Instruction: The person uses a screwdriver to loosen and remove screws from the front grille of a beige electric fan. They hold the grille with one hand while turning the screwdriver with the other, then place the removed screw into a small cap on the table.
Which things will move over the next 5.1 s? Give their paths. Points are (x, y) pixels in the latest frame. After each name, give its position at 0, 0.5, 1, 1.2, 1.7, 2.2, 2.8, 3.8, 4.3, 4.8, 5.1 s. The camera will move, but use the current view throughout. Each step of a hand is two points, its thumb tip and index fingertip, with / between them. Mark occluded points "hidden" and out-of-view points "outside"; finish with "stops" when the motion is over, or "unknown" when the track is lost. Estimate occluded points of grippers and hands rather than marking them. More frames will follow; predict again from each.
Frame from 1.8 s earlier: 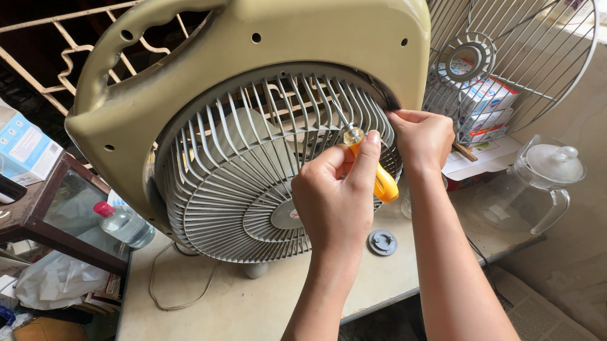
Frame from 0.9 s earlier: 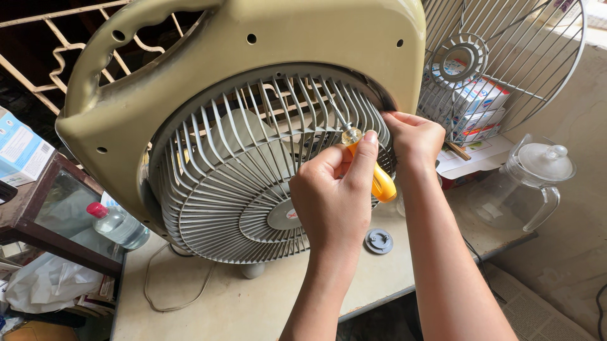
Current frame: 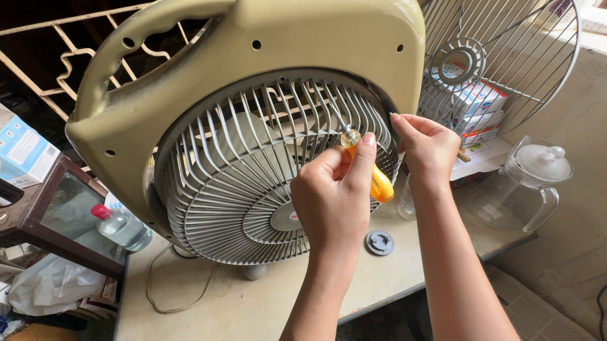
yellow-handled screwdriver: (355, 146) (343, 137) (342, 146) (340, 150) (337, 155) (339, 170) (342, 174) (388, 195) (396, 225) (394, 251) (390, 258)
small metal screw: (392, 114) (396, 111) (386, 135) (383, 139) (378, 148) (379, 155) (379, 158) hidden hidden hidden hidden
left hand: (368, 136)/(369, 160) (360, 137)/(363, 150) (373, 125)/(375, 131) (374, 126)/(377, 135) (370, 136)/(373, 147) (374, 153)/(377, 159) (368, 158)/(373, 164) (406, 187)/(412, 200) (415, 218)/(409, 239) (413, 244)/(403, 265) (407, 249)/(397, 272)
right hand: (397, 118)/(398, 120) (403, 117)/(405, 116) (393, 139)/(395, 135) (387, 144)/(390, 140) (380, 157)/(383, 148) (389, 163)/(382, 150) (393, 162)/(387, 152) (433, 197)/(433, 198) (444, 238)/(443, 239) (437, 261)/(438, 261) (435, 265)/(436, 264)

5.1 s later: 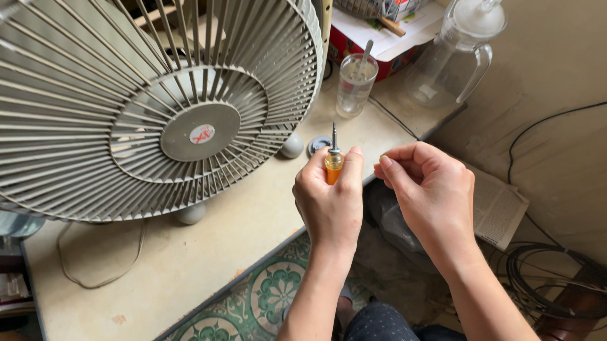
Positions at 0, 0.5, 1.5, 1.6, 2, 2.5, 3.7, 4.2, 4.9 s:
yellow-handled screwdriver: (334, 163) (329, 173) (304, 190) (303, 187) (302, 182) (305, 176) (310, 168) (314, 164) (315, 161)
small round gray cap: (321, 148) (321, 148) (321, 148) (321, 148) (321, 148) (321, 148) (321, 148) (321, 148) (308, 139)
left hand: (352, 147)/(345, 177) (347, 159)/(344, 186) (319, 170)/(325, 173) (318, 167)/(321, 170) (315, 161)/(319, 165) (315, 158)/(324, 162) (319, 148)/(328, 154) (324, 146)/(328, 159) (326, 145)/(330, 157)
right hand: (386, 158)/(387, 158) (378, 165)/(381, 166) (349, 167)/(351, 166) (345, 161)/(348, 160) (339, 141)/(342, 141) (340, 140)/(341, 141) (320, 141)/(323, 141) (321, 145)/(323, 144) (320, 147)/(322, 143)

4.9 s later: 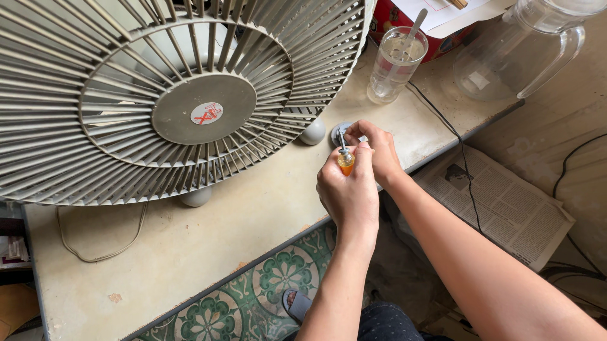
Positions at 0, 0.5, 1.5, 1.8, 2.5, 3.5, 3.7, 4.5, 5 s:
yellow-handled screwdriver: (346, 160) (354, 156) (380, 138) (384, 136) (382, 137) (383, 137) (383, 136) (391, 129) (413, 85)
small round gray cap: (343, 134) (356, 130) (403, 111) (403, 112) (409, 115) stops
left hand: (363, 142)/(364, 157) (371, 138)/(372, 152) (400, 125)/(395, 140) (403, 122)/(397, 137) (401, 124)/(397, 139) (401, 125)/(397, 142) (402, 124)/(397, 139) (414, 111)/(403, 130) (410, 90)/(421, 114)
right hand: (349, 139)/(351, 135) (363, 142)/(364, 133) (403, 114)/(405, 112) (405, 111)/(407, 108) (420, 105)/(422, 104) (412, 111)/(414, 105) (412, 111)/(415, 104) (434, 107)/(435, 107) (441, 92)/(427, 90)

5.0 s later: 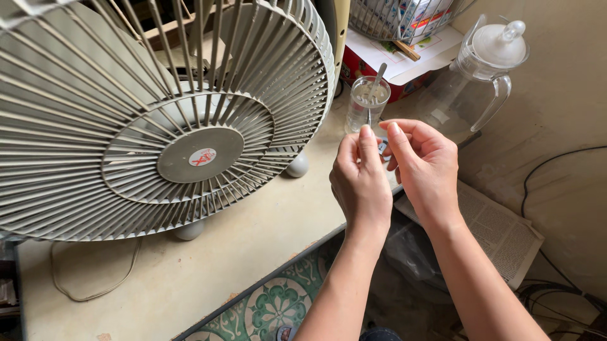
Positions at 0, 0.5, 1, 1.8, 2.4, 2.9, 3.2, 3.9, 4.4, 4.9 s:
yellow-handled screwdriver: (368, 124) (362, 115) (355, 83) (301, 32) (212, 10) outside outside outside outside outside
left hand: (365, 128)/(378, 146) (356, 121)/(377, 129) (351, 94)/(374, 103) (291, 29)/(284, 19) (206, 26)/(240, 32) outside (31, 10)/(103, 23) outside outside outside
right hand: (391, 128)/(382, 126) (376, 137)/(363, 126) (373, 114)/(349, 100) (334, 36)/(312, 37) (250, 36)/(237, 11) (169, 17)/outside outside (61, 54)/outside (67, 76)/outside (63, 78)/outside

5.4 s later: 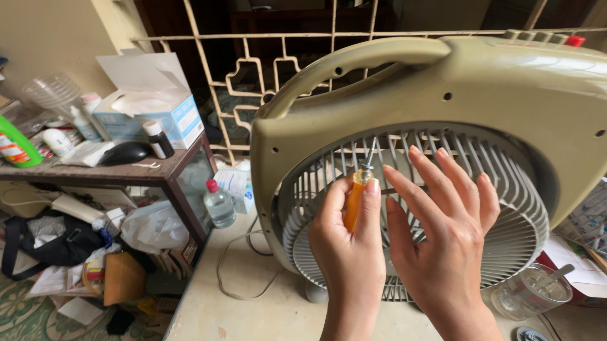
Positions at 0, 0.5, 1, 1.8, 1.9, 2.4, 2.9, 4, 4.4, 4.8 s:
yellow-handled screwdriver: (361, 181) (329, 190) (322, 199) (306, 218) (306, 220) (293, 215) (287, 207) stops
left hand: (371, 183)/(371, 183) (336, 191)/(341, 197) (328, 202)/(330, 200) (312, 218)/(315, 215) (311, 220)/(313, 218) (296, 220)/(290, 214) (289, 210)/(283, 206) (290, 205)/(284, 200) (284, 204)/(276, 201) (287, 198)/(284, 197)
right hand: (393, 206)/(390, 173) (362, 207)/(356, 181) (348, 210)/(340, 187) (331, 219)/(322, 195) (334, 220)/(325, 195) (354, 222)/(348, 201) (341, 218)/(338, 199) (357, 205)/(351, 185) (328, 195)/(328, 178) (334, 192)/(331, 173)

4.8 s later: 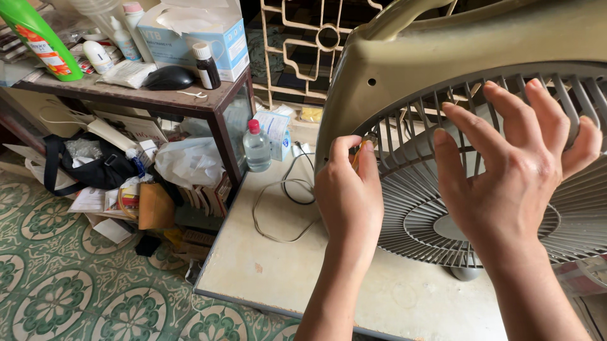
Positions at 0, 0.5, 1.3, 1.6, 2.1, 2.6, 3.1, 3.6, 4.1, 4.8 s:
left hand: (367, 144)/(359, 144) (366, 142)/(357, 140) (367, 150)/(356, 139) (369, 149)/(359, 141) (371, 145)/(360, 141) (370, 143)/(361, 140) (362, 144)/(365, 146) (359, 139)/(362, 142) (381, 150)/(359, 135) (373, 143)/(360, 132)
right hand: (449, 139)/(450, 115) (442, 137)/(443, 119) (444, 142)/(442, 128) (446, 143)/(443, 129) (450, 147)/(446, 134) (454, 152)/(451, 137) (454, 153)/(450, 136) (452, 150)/(450, 136) stops

